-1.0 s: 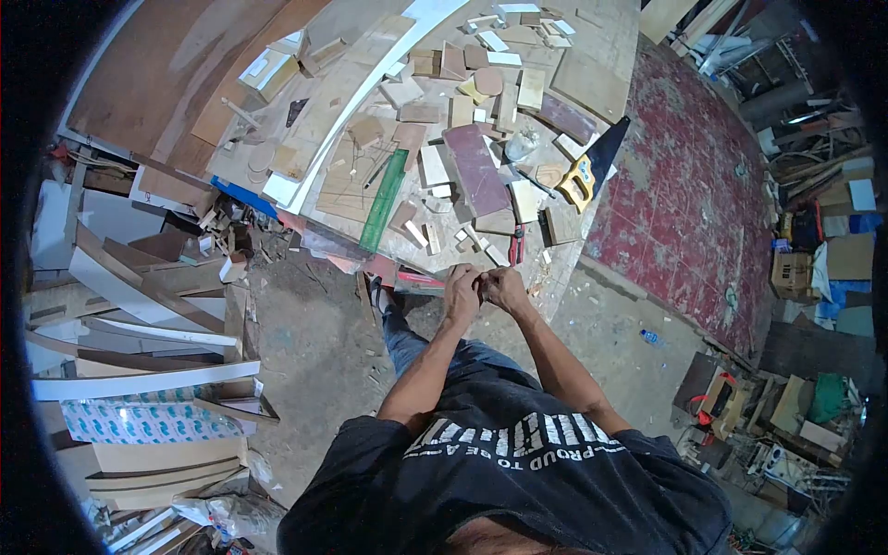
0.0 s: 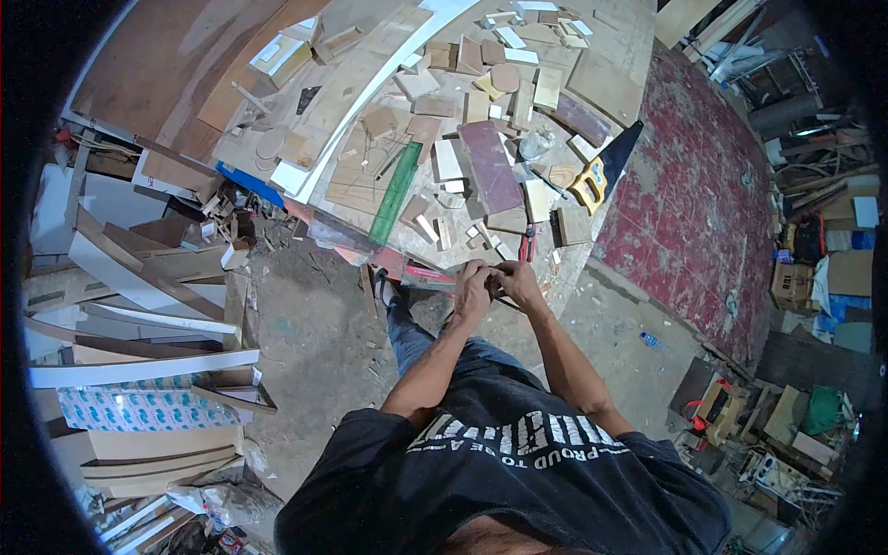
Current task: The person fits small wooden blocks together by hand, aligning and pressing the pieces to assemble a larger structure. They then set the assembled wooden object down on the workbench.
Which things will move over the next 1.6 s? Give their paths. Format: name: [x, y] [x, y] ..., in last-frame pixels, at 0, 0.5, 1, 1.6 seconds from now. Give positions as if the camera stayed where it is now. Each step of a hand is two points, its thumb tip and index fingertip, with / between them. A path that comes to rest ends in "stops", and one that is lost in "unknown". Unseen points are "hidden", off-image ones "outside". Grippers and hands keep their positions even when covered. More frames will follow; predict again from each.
right hand: [490, 270]/[493, 271] [492, 271]/[496, 267] [495, 272]/[502, 267] [510, 205]/[534, 186]

